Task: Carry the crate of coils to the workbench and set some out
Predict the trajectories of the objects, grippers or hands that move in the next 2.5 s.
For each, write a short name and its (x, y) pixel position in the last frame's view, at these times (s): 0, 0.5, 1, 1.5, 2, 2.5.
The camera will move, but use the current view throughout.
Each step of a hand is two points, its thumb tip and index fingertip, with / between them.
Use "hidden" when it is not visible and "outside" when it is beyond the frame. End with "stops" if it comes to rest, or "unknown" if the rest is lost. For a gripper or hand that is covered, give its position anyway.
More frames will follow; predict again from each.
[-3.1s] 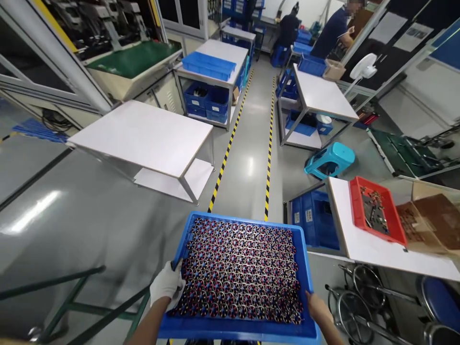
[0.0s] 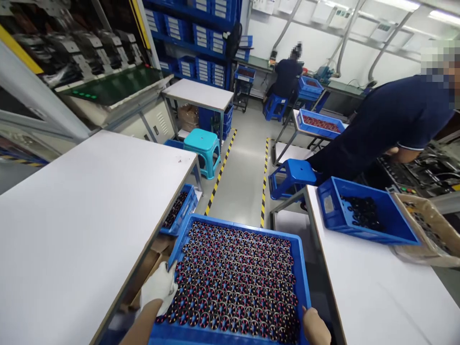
blue crate of coils: (234, 281) (244, 201) (250, 159) (253, 137) (256, 120) (259, 108)
left hand: (177, 264)/(170, 273) (203, 190)/(199, 191) (220, 145)/(217, 151) (228, 126)/(224, 132) (234, 111)/(231, 117) (240, 99)/(237, 104)
right hand: (302, 306)/(307, 319) (292, 217)/(291, 226) (287, 173)/(288, 179) (285, 146)/(286, 150) (283, 127)/(285, 129) (282, 114)/(283, 117)

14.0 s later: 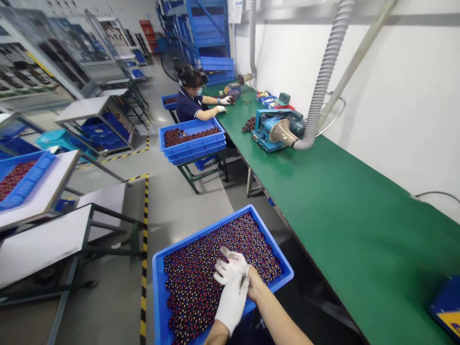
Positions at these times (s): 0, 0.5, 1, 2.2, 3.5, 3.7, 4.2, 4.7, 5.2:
first handful of coils: hidden hidden hidden (173, 270) (174, 266) (206, 260) (221, 271) (287, 270) (376, 303)
second handful of coils: hidden hidden hidden (248, 220) (246, 224) (241, 229) (248, 235) (359, 286) (407, 332)
left hand: (248, 278)/(249, 276) (305, 266)/(300, 273) (298, 281)/(297, 285) (184, 270)/(178, 266) (178, 267)/(175, 264) (206, 261)/(205, 258) (223, 272)/(221, 267) (288, 271)/(288, 265) (376, 317)/(373, 310)

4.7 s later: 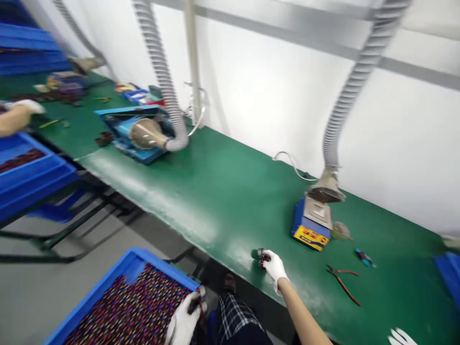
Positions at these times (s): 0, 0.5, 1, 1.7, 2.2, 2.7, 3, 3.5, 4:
first handful of coils: (199, 302) (276, 260) (287, 268) stops
second handful of coils: (262, 257) (294, 264) (296, 263) hidden hidden hidden hidden hidden (299, 265)
third handful of coils: hidden hidden hidden hidden hidden (130, 333) (142, 326) (188, 315) (299, 296)
fourth handful of coils: hidden hidden hidden hidden hidden outside outside outside (139, 302)
left hand: (201, 301)/(201, 293) (278, 272)/(276, 266) (266, 275)/(268, 263) outside outside outside outside outside (141, 304)/(141, 296)
right hand: (259, 256)/(259, 254) (301, 272)/(300, 266) (293, 272)/(297, 258) (230, 274)/(228, 268) outside/(125, 339) (126, 343)/(124, 339) (131, 337)/(138, 324) (179, 318)/(192, 306) (292, 290)/(296, 288)

